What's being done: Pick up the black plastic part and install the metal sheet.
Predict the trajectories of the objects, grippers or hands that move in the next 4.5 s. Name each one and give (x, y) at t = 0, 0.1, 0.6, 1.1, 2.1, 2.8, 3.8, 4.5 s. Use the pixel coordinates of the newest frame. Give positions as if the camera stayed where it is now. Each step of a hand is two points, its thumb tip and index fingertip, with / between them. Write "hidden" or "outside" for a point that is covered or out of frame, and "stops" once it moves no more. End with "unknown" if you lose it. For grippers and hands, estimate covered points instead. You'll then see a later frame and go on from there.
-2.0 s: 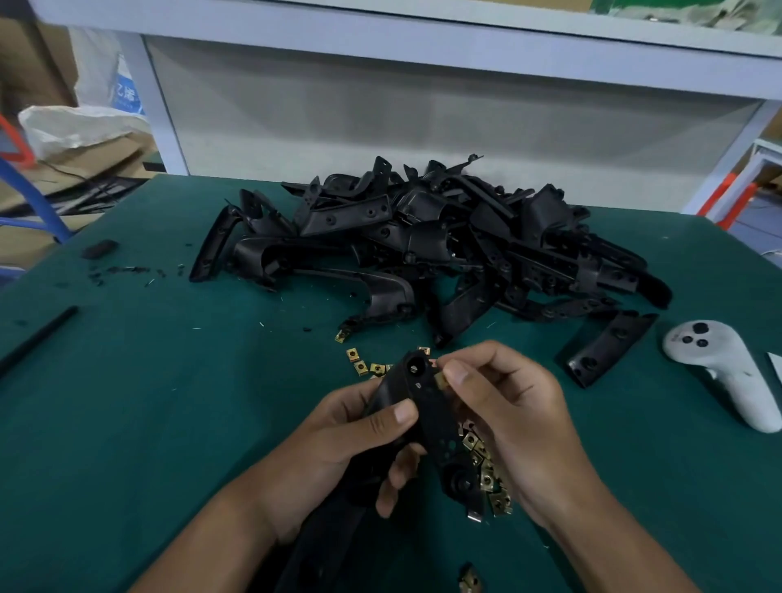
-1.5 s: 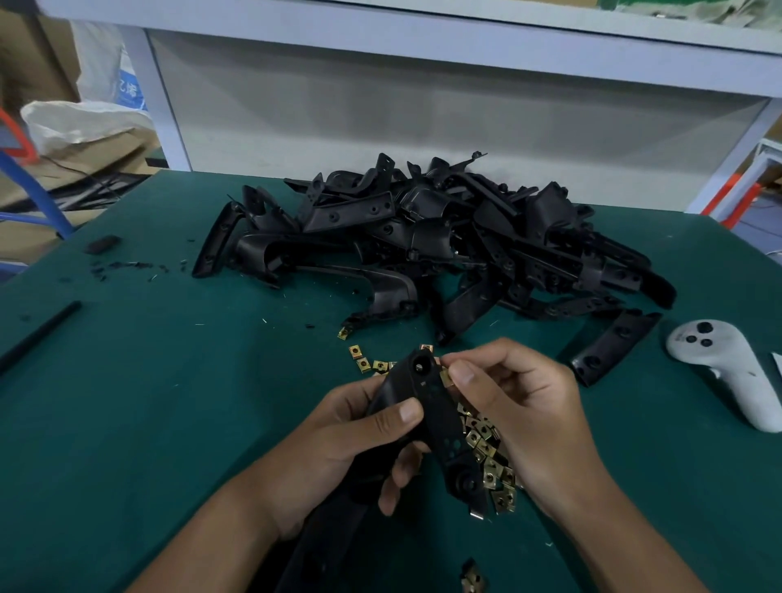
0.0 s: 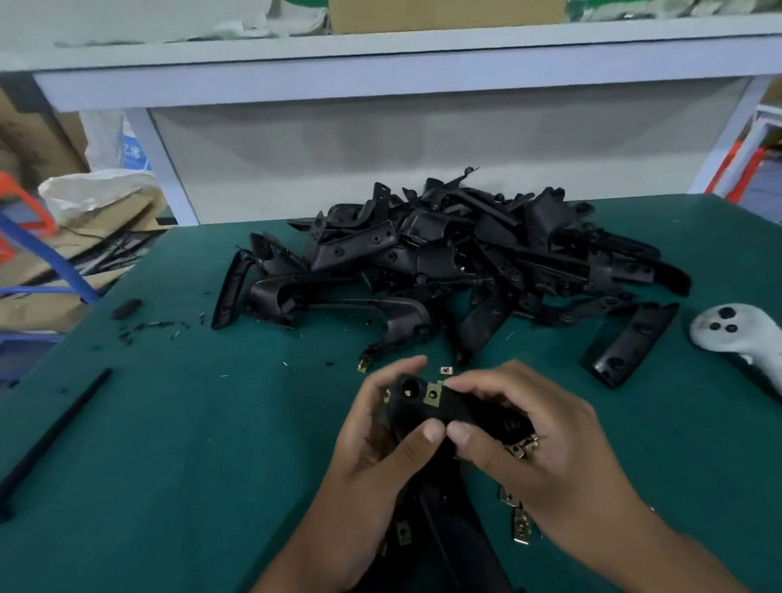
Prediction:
black plastic part: (442, 489) (440, 480) (405, 466) (403, 483) (426, 506) (423, 507) stops
brass metal clip: (433, 395) (433, 396) (351, 369) (396, 395) (421, 418) stops
brass metal clip: hidden hidden hidden (480, 396) (477, 403) (474, 419) stops
left hand: (442, 417)/(426, 361) (444, 419)/(431, 368) (367, 386)/(377, 357) (444, 442)/(414, 393) (468, 474)/(439, 418) (471, 466)/(432, 406) (461, 464)/(432, 409) (467, 461)/(440, 411)
right hand: (452, 418)/(444, 388) (467, 416)/(446, 382) (441, 481)/(432, 451) (491, 403)/(479, 369) (481, 401)/(474, 389) (486, 405)/(464, 394) (481, 411)/(465, 405) (482, 415)/(469, 416)

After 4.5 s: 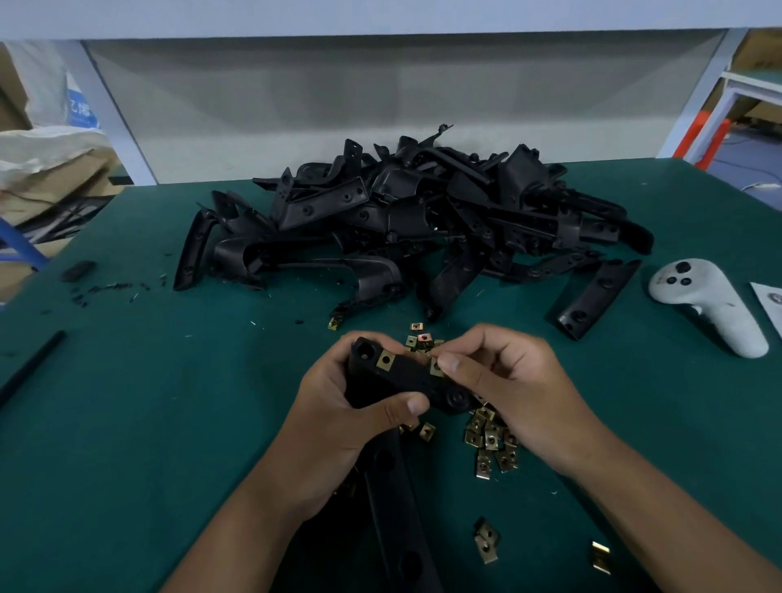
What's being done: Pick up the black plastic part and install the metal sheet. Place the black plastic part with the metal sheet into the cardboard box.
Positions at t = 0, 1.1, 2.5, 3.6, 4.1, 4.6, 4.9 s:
black plastic part: (386, 452) (387, 461) (431, 428) (508, 438) hidden hidden hidden
brass metal clip: (385, 361) (382, 367) (384, 348) (441, 359) outside hidden hidden
brass metal clip: (437, 367) (437, 368) (434, 346) (499, 348) hidden hidden hidden
left hand: (430, 403)/(405, 358) (434, 411)/(401, 363) (412, 368)/(397, 329) (450, 388)/(439, 344) outside (609, 434)/(613, 450) (282, 341)/(324, 371)
right hand: (446, 360)/(434, 363) (442, 356)/(437, 361) (437, 373)/(437, 333) (500, 362)/(502, 325) unknown

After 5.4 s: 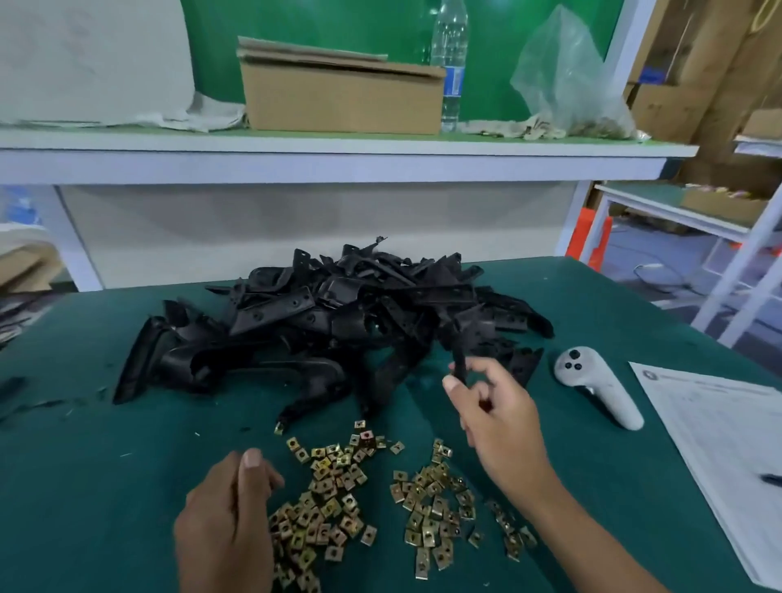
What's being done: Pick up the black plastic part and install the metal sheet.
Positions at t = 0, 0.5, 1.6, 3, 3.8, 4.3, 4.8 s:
black plastic part: (455, 306) (353, 467) (321, 572) outside outside (361, 587) (374, 586)
brass metal clip: hidden hidden hidden (361, 483) (379, 458) (381, 458) (376, 472)
left hand: (250, 456)/(284, 487) (199, 464)/(241, 443) (336, 490)/(331, 467) (360, 495)/(357, 497) (343, 480)/(349, 476) (381, 532)/(354, 459) (388, 545)/(356, 490)
right hand: (451, 377)/(451, 368) (410, 396)/(395, 441) (375, 512)/(380, 483) (367, 468)/(352, 458) (382, 456)/(375, 457) (384, 453)/(374, 445) (382, 470)/(378, 460)

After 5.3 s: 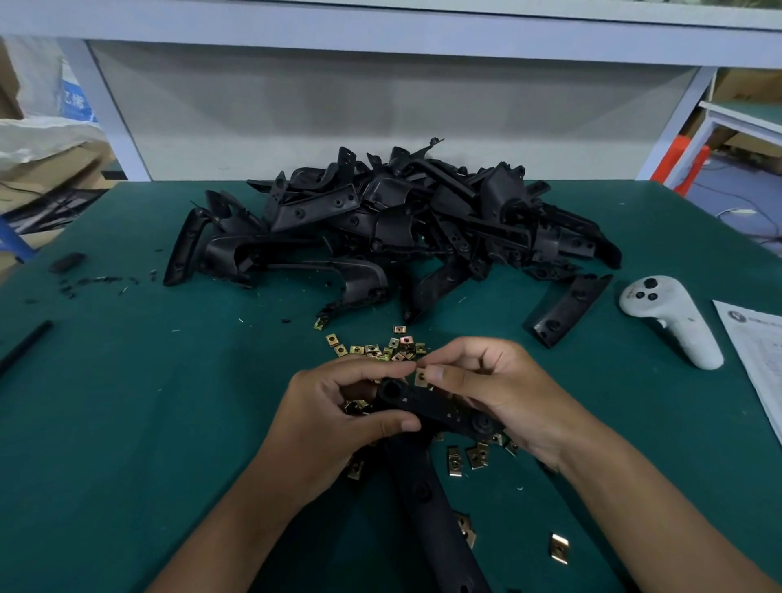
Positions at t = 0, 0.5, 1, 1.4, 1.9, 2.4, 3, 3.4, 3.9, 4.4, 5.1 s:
black plastic part: (415, 471) (414, 472) (415, 473) (411, 469) (404, 448) (391, 442) (386, 456) stops
brass metal clip: (422, 377) (418, 375) (417, 380) (411, 390) (392, 372) (386, 363) (366, 375) (373, 377) stops
brass metal clip: hidden hidden hidden hidden (442, 348) (451, 340) (429, 361) (424, 369) (420, 376) (421, 372) (421, 379)
left hand: (420, 424)/(418, 365) (428, 425)/(398, 377) (428, 426)/(399, 373) (425, 417)/(395, 368) (397, 395)/(376, 362) (390, 371)/(392, 351) (419, 418)/(393, 366) (412, 412)/(396, 373) (416, 410)/(398, 372) (413, 409)/(396, 373) (418, 412)/(403, 377)
right hand: (427, 371)/(414, 365) (425, 368)/(412, 361) (422, 374)/(412, 371) (430, 364)/(407, 375) (447, 348)/(425, 326) (457, 326)/(439, 345) (435, 357)/(422, 349) (434, 365)/(418, 356) (430, 372)/(414, 365) stops

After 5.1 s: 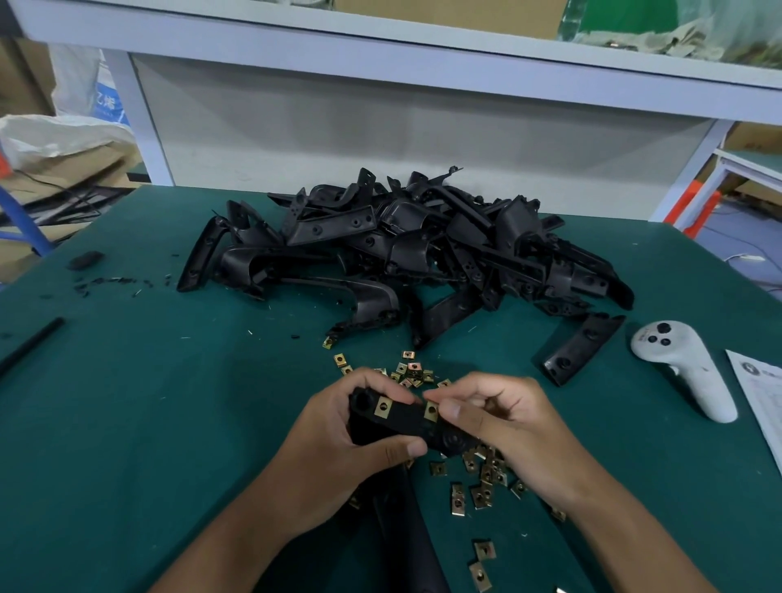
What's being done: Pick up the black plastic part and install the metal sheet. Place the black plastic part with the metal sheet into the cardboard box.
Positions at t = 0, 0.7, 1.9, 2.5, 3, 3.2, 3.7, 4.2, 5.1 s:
black plastic part: (395, 492) (384, 481) outside outside outside hidden hidden hidden hidden
black plastic part: hidden hidden hidden hidden hidden hidden hidden (493, 243) (317, 401)
brass metal clip: (384, 407) (374, 396) outside hidden hidden hidden hidden hidden hidden
left hand: (427, 446)/(413, 407) (414, 427)/(397, 391) unknown
right hand: (442, 398)/(420, 391) (420, 436)/(412, 392) outside outside outside outside (589, 337)/(584, 351) (547, 259)/(533, 250) (382, 482)/(373, 431)

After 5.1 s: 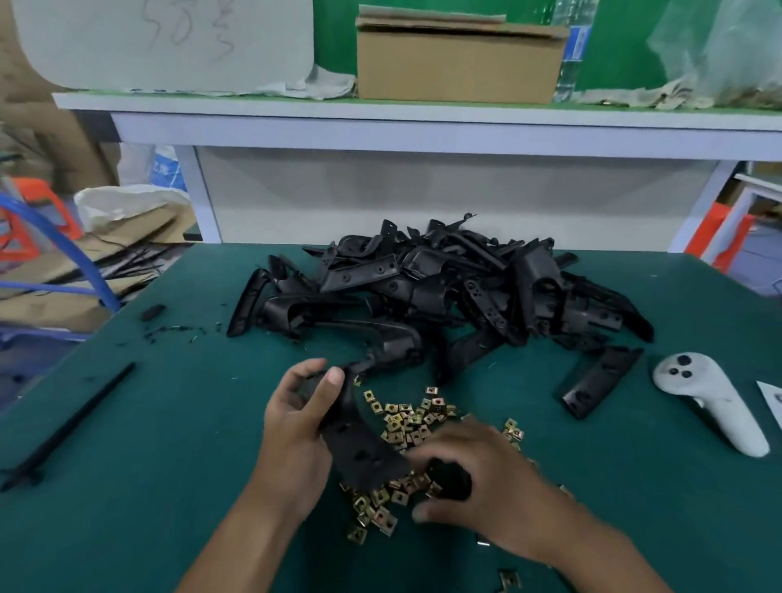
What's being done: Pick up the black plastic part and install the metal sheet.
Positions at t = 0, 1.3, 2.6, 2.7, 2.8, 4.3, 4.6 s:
black plastic part: (351, 434) (409, 505) (406, 519) (405, 519) (405, 519) (400, 540) (398, 533)
brass metal clip: hidden (432, 420) (443, 425) (436, 432) (435, 435) (431, 452) (425, 453)
brass metal clip: hidden (421, 420) (397, 406) (398, 407) (398, 407) (366, 403) hidden
left hand: (343, 377)/(335, 365) (428, 416)/(425, 422) (391, 402)/(400, 409) (393, 403)/(403, 409) (393, 402)/(403, 408) (383, 401)/(389, 408) (378, 398)/(387, 406)
right hand: (410, 510)/(401, 463) (439, 424)/(439, 403) (449, 422)/(435, 413) (443, 428)/(431, 419) (443, 430)/(430, 421) (433, 450)/(421, 438) (422, 475)/(419, 442)

